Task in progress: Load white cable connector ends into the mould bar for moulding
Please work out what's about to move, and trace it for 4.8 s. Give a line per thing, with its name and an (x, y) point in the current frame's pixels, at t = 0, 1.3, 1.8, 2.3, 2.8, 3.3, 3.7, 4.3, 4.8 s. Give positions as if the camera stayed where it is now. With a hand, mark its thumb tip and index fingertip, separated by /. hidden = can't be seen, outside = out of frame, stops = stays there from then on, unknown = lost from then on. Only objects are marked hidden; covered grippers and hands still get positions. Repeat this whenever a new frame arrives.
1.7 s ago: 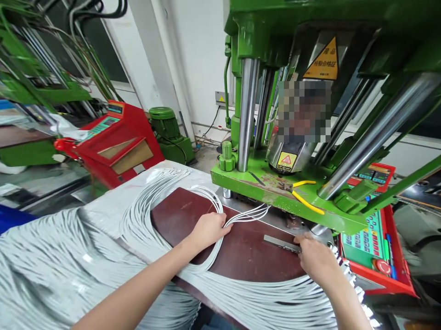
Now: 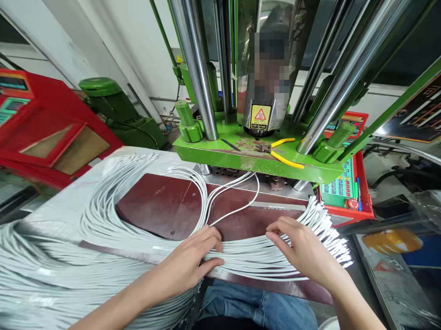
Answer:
metal mould bar: (277, 205) (277, 205) (277, 205) (277, 205) (277, 205) (268, 203) (289, 217) (296, 228) (293, 225)
bunch of four white cables: hidden (247, 238) (297, 281) (331, 288) (316, 277) (282, 266) (288, 265) (295, 267) (290, 262)
left hand: (221, 256)/(222, 255) (226, 254)/(226, 249) (252, 306)/(241, 307) unknown
right hand: (271, 231)/(269, 235) (272, 235)/(265, 225) (303, 223)/(303, 232) (323, 229)/(290, 235) (309, 246)/(286, 233) (271, 207)/(272, 201) (292, 219)/(283, 214) (302, 232)/(288, 220) (298, 230)/(286, 218)

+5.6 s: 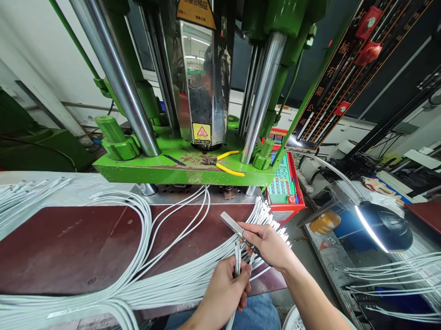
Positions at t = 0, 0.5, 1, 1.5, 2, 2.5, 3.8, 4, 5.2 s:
metal mould bar: (238, 229) (243, 227) (242, 229) (239, 231) (242, 228) (240, 231) (233, 222) (224, 215) (210, 213)
bunch of four white cables: (239, 266) (243, 270) (240, 273) (240, 273) (238, 269) (239, 272) (239, 261) (234, 250) (226, 244)
bunch of four white cables: (183, 213) (183, 213) (183, 213) (183, 213) (183, 213) (183, 213) (183, 213) (183, 213) (201, 217)
left hand: (254, 264)/(249, 278) (254, 257)/(251, 272) (251, 259)/(247, 274) (251, 255)/(247, 270) (243, 253)/(238, 269) (243, 254)/(239, 268) (224, 243)/(223, 244) (206, 231)/(206, 228) (212, 184)/(216, 189)
right hand: (242, 233)/(234, 225) (247, 231)/(239, 223) (247, 234)/(238, 225) (245, 235)/(237, 226) (247, 232)/(239, 224) (247, 235)/(238, 226) (241, 232)/(229, 222) (237, 221)/(226, 215) (217, 215)/(205, 212)

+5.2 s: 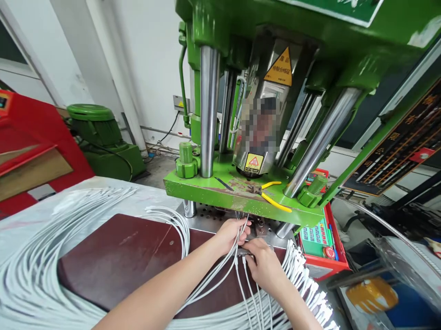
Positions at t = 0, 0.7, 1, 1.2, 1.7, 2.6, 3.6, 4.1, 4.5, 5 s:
metal mould bar: hidden hidden hidden hidden (246, 242) (278, 296) (280, 318) outside outside (324, 295)
bunch of four white cables: (254, 295) (254, 283) stops
bunch of four white cables: (231, 252) (231, 244) (231, 242) (233, 238) (244, 263) outside outside outside outside outside
white plastic moulding runner: hidden hidden hidden hidden (251, 247) (287, 309) outside outside hidden hidden

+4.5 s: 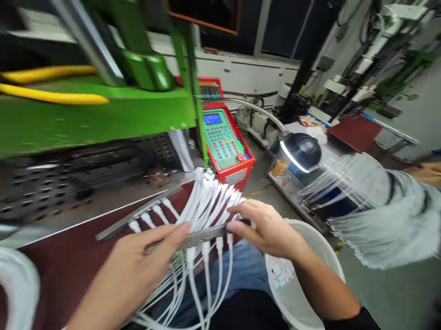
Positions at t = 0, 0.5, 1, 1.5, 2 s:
metal mould bar: (139, 212) (139, 212) (139, 212) (139, 212) (123, 221)
metal mould bar: (200, 236) (183, 200) (144, 168) (82, 216) (67, 223)
bunch of four white cables: (172, 252) (172, 252) (172, 252) (172, 252) (166, 237)
bunch of four white cables: (209, 284) (185, 260) hidden outside outside
left hand: (190, 232)/(191, 238) (209, 279)/(218, 263) unknown
right hand: (232, 226)/(232, 218) (184, 201)/(191, 209) (143, 170)/(174, 185) (89, 219)/(97, 212) (105, 203)/(109, 198)

